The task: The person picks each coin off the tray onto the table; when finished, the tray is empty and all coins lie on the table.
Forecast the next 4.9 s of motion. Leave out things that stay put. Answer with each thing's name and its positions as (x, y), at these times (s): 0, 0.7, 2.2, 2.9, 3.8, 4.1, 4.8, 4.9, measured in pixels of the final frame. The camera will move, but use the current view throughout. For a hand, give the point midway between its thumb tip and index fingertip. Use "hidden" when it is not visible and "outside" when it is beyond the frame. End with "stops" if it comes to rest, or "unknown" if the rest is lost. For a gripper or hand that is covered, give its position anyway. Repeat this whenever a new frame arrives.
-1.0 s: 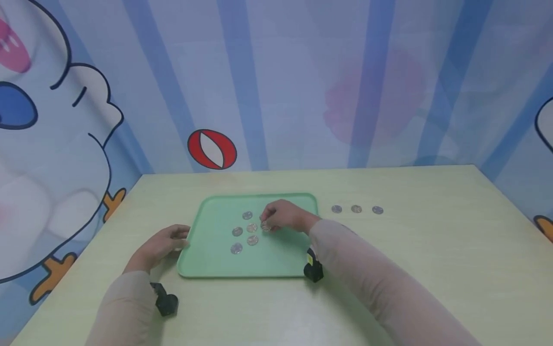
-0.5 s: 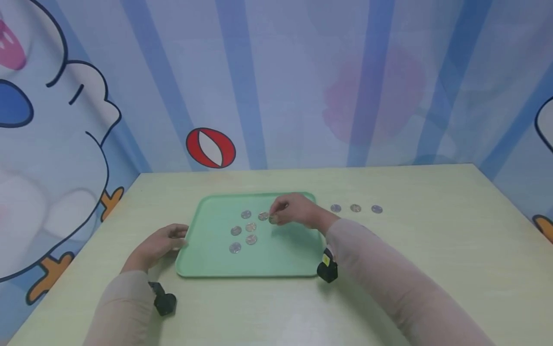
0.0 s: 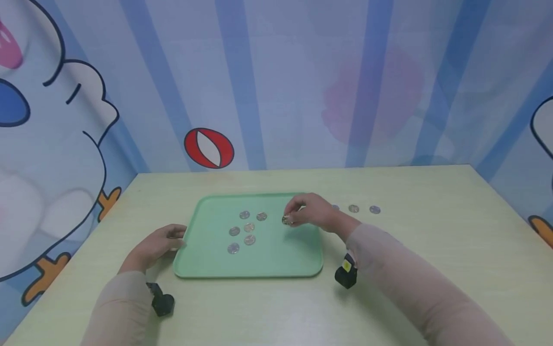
silver coin: (286, 220) (328, 217) (398, 205) (396, 209) stops
right hand: (286, 213) (323, 210) (389, 202) (386, 205) (384, 205) (388, 203) (374, 194) (371, 194)

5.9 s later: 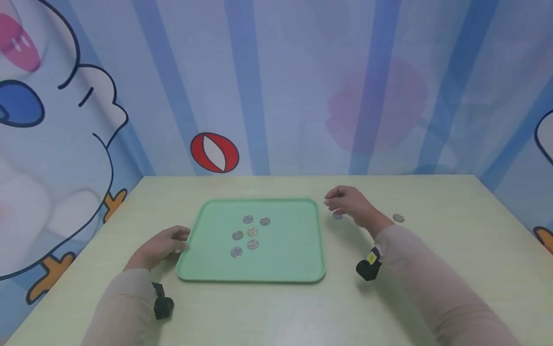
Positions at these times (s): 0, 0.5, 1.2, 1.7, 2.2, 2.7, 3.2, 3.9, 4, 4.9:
silver coin: (265, 221) (265, 221) (265, 221) (265, 221) (264, 221) (265, 222) (267, 221) (271, 219) (274, 218) (309, 220)
right hand: (322, 198) (300, 200) (277, 208) (266, 213) (264, 217) (265, 218) (267, 216) (272, 213) (273, 212) (306, 213)

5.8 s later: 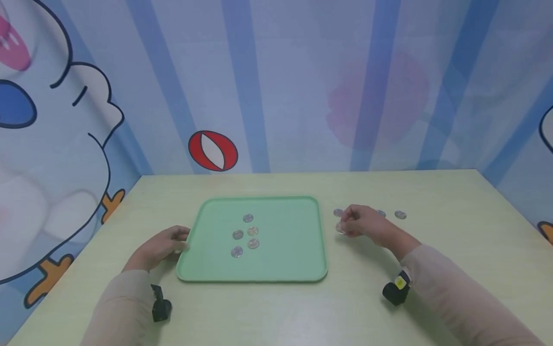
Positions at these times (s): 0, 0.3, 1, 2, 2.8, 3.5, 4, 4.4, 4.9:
right hand: (336, 220) (339, 224) (339, 226) (338, 222) (311, 219) (282, 226) (267, 230) (257, 233) (253, 238)

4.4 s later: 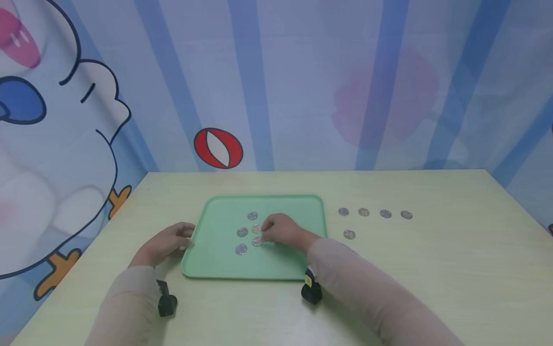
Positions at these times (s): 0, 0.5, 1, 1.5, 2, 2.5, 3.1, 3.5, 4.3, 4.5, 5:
silver coin: (257, 241) (257, 243) (259, 243) (261, 240) (268, 247) (279, 240) (305, 235) (325, 229) (364, 224) (367, 227) (369, 231)
right hand: (262, 231) (257, 236) (261, 236) (264, 232) (269, 237) (280, 232) (303, 227) (321, 223) (358, 218) (362, 219) (362, 224)

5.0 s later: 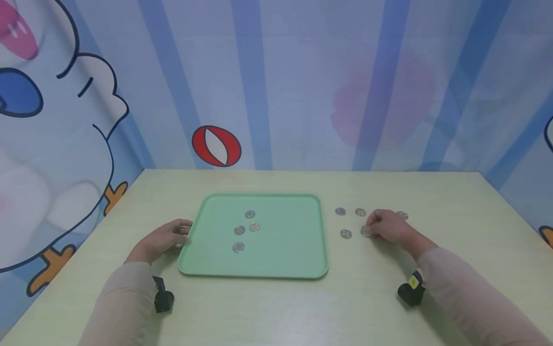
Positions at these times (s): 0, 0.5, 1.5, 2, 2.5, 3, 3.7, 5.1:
right hand: (358, 223) (359, 226) (355, 219) (334, 218) (304, 222) (276, 230) (250, 235) (245, 237)

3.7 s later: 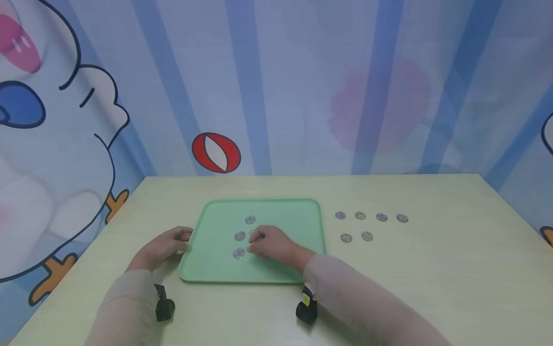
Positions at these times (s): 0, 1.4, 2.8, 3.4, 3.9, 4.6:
silver coin: (239, 253) (242, 251) (281, 243) (322, 234) (358, 229) (387, 231)
right hand: (251, 240) (245, 242) (281, 235) (321, 227) (354, 222) (378, 224)

